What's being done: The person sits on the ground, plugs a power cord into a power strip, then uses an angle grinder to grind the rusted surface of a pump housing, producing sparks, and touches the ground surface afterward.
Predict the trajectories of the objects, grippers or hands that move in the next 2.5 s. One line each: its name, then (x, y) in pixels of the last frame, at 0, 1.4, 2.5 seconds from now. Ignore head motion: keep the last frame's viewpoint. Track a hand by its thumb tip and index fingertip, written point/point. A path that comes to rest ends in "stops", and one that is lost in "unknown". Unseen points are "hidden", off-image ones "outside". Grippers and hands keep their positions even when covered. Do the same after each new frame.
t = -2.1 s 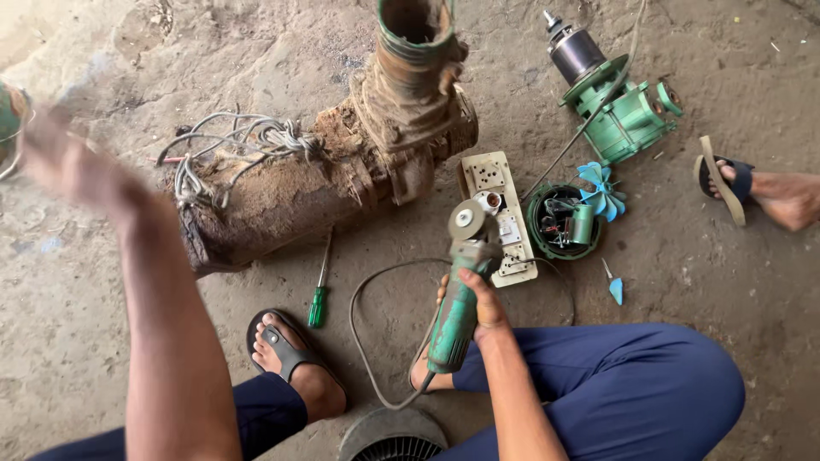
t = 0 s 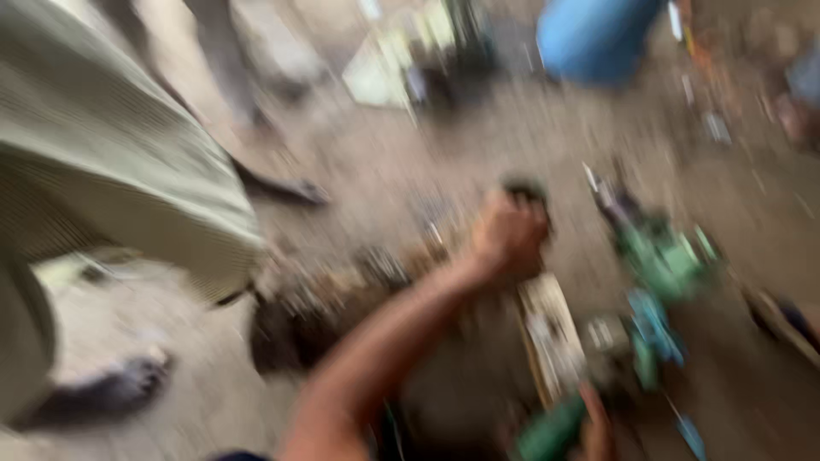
green angle grinder: (577, 400) (507, 423) (516, 426)
rusty pump housing: (391, 288) (416, 299) (378, 265)
right hand: (591, 387)/(574, 395) (497, 403)/(497, 400) (499, 419)/(507, 411)

